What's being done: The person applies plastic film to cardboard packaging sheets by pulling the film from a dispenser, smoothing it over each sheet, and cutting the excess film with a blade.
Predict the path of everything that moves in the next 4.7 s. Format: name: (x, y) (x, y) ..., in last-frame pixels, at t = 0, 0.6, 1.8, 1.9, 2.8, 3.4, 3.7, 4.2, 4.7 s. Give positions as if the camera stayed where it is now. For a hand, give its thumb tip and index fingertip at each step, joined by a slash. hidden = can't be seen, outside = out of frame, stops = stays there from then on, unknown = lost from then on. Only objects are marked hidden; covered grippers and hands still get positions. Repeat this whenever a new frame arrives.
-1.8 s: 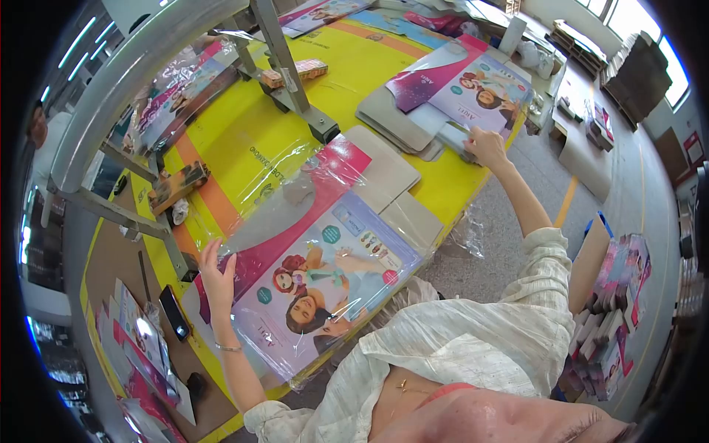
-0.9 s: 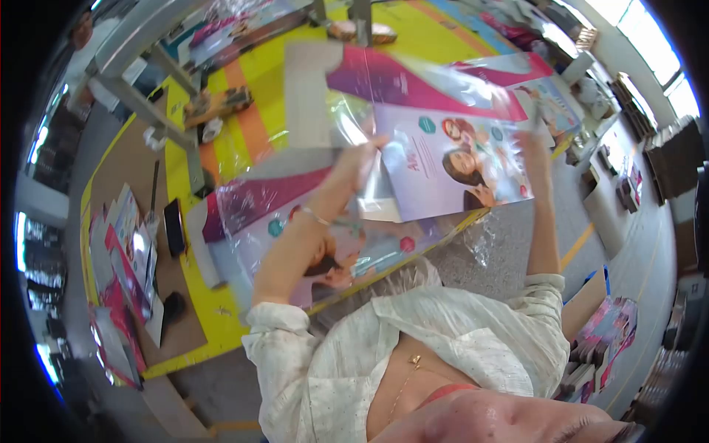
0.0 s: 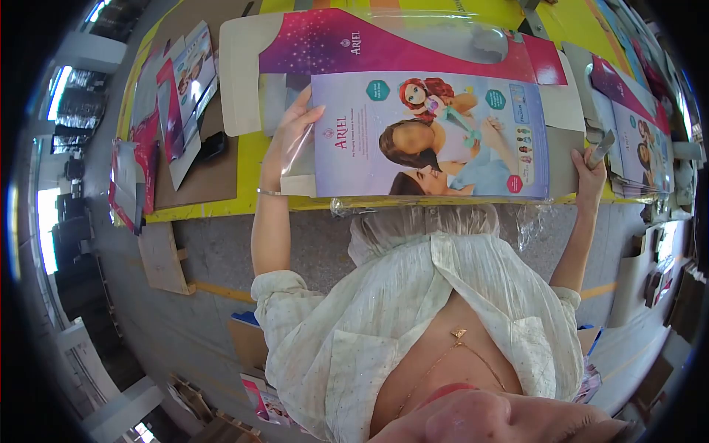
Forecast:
Ariel printed cardboard sheet: (412, 109) (411, 99) (422, 90) stops
small metal blade: (600, 150) (591, 139) outside outside (493, 55) (590, 193) (581, 188) (584, 184) (606, 185)
clear plastic film piece: (427, 203) (427, 203) (414, 3) outside (416, 42) (443, 188) (442, 186) (443, 205) (442, 170)
left hand: (323, 111)/(326, 84) (317, 92)/(320, 78) outside outside (360, 55)/(341, 25) (304, 187)/(299, 180) (334, 186)/(343, 191) (341, 184)/(363, 186) (290, 157)/(314, 138)
right hand: (575, 153)/(584, 163) (569, 145)/(576, 153) (500, 0)/outside outside (501, 61)/(508, 46) (567, 187)/(568, 192) (549, 186)/(560, 195) (552, 191)/(565, 197) (583, 176)/(587, 182)

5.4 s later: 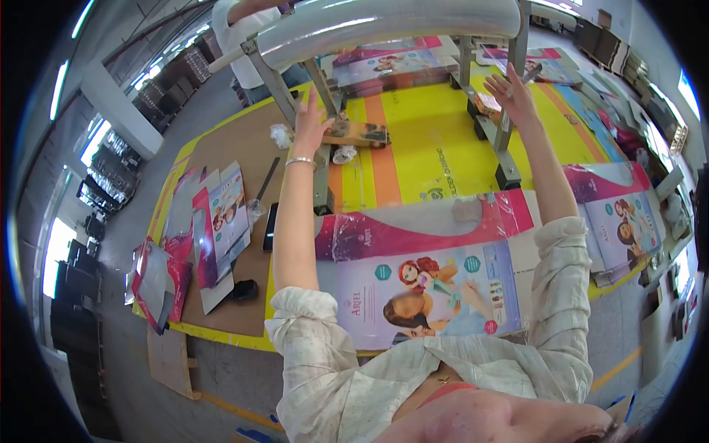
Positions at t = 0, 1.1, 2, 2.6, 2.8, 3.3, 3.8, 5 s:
small metal blade: (532, 74) (534, 78) (547, 83) (546, 86) (547, 88) (558, 101) (589, 168) (560, 319)
clear plastic film piece: (410, 69) (404, 78) (407, 77) (409, 76) (409, 74) (414, 81) (418, 133) (424, 265)
left hand: (334, 108)/(316, 93) (303, 97)/(313, 101) (308, 100)/(317, 103) (310, 104)/(319, 106) unknown
right hand: (505, 69)/(500, 73) (521, 80)/(525, 77) (517, 91)/(525, 90) (515, 95)/(521, 93) (516, 98)/(523, 96) (524, 108)/(538, 110) (556, 180)/(568, 182) (541, 326)/(549, 331)

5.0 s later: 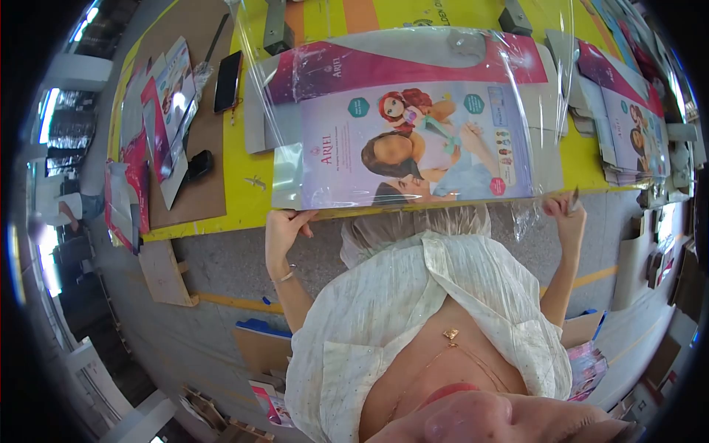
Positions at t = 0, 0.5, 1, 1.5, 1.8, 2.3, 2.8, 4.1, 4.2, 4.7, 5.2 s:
Ariel printed cardboard sheet: (623, 113) (623, 113) (623, 113) (623, 113) (623, 113) (623, 113) (634, 112) (641, 108) (607, 56) (558, 85) (528, 45)
small metal blade: (574, 200) (610, 47) outside hidden hidden outside (590, 62) (658, 99) (632, 113) hidden hidden
clear plastic film piece: (410, 100) (396, 72) (387, 38) (401, 58) (404, 46) (401, 90) (417, 101) stops
left hand: (314, 210)/(314, 216) (240, 194)/(242, 203) outside outside outside (272, 15)/(276, 18) (301, 44)/(296, 20) (535, 71)/(535, 74) (553, 52)/(545, 64) (499, 59)/(497, 34) outside
right hand: (551, 202)/(561, 210) (604, 63)/(601, 57) outside unknown

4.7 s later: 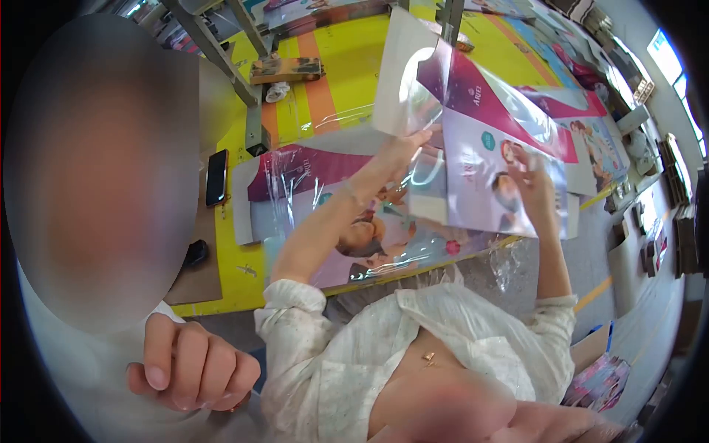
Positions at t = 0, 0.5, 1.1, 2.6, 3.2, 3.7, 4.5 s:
Ariel printed cardboard sheet: (487, 144) (456, 117) (465, 131) (458, 128) stops
small metal blade: hidden hidden (612, 183) (613, 150) (624, 181) (613, 192) (620, 187)
clear plastic film piece: (343, 194) (343, 194) (343, 194) (343, 194) (482, 249) (469, 253) (462, 259)
left hand: (432, 139)/(430, 116) (348, 115)/(349, 72) (355, 118)/(346, 82) (348, 117)/(325, 94) (251, 201)/(272, 240) (377, 253)/(384, 263) (390, 262)/(404, 280)
right hand: (509, 170)/(517, 160) (572, 195)/(572, 203) (594, 180)/(604, 192) (593, 156)/(605, 166) (607, 182)/(606, 186) (593, 205)/(604, 210) (607, 205)/(620, 210)

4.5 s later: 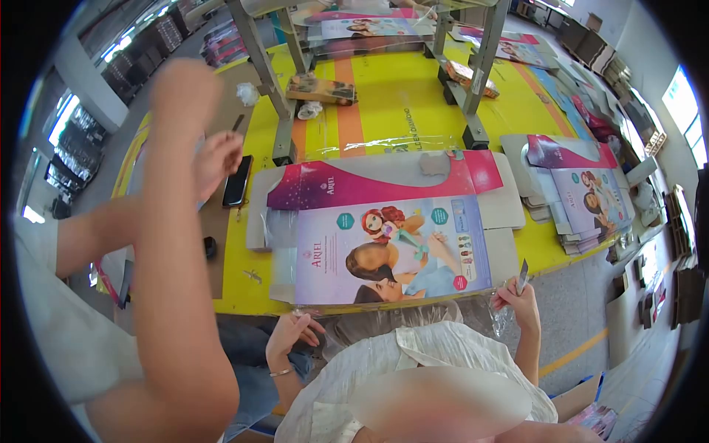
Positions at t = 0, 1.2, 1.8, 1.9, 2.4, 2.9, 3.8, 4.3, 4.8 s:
small metal blade: (522, 277) (519, 276) (522, 276) (522, 276) (530, 267) stops
clear plastic film piece: (399, 316) (408, 316) (408, 315) (407, 315) (411, 313) (409, 312) (408, 297) (416, 293) (421, 291)
left hand: (306, 314)/(315, 326) (344, 60)/(344, 62) (339, 65)/(338, 66) (336, 59)/(337, 58) (342, 40)/(339, 36) (236, 41)/(239, 30) (316, 282)/(307, 263) (408, 311)/(403, 289) (412, 296)/(404, 293)

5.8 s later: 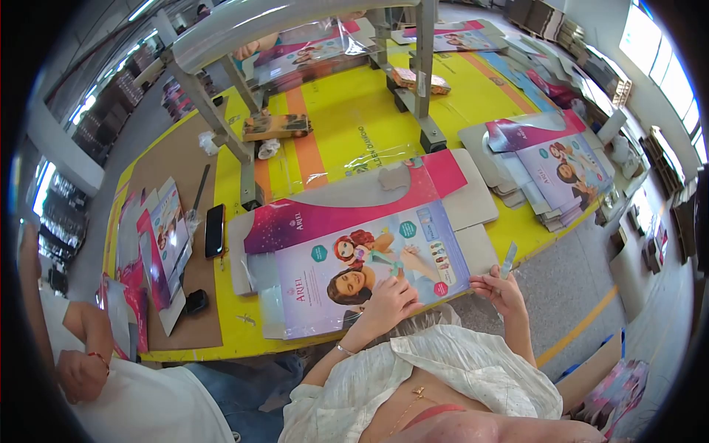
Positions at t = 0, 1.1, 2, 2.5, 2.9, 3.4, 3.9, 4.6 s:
small metal blade: (508, 259) (505, 251) (391, 140) (443, 169) (456, 201) (435, 207) (407, 21) (464, 62)
clear plastic film piece: (415, 301) (402, 311) (339, 174) (342, 192) (349, 199) (340, 195) stops
clear plastic film piece: hidden hidden hidden hidden hidden hidden (306, 48) (313, 88)
left hand: (419, 305)/(412, 301) (367, 296)/(371, 281) (269, 190)/(269, 192) (251, 213)/(249, 211) (269, 235)/(272, 232) (300, 270)/(311, 241) (233, 85)/(211, 93) (212, 130)/(223, 130)
right hand: (487, 278)/(498, 278) (491, 278)/(504, 274) (406, 140)/(404, 139) (442, 163)/(443, 162) (453, 196)/(450, 192) (436, 207)/(423, 194) (388, 32)/(400, 38) (429, 73)/(448, 79)

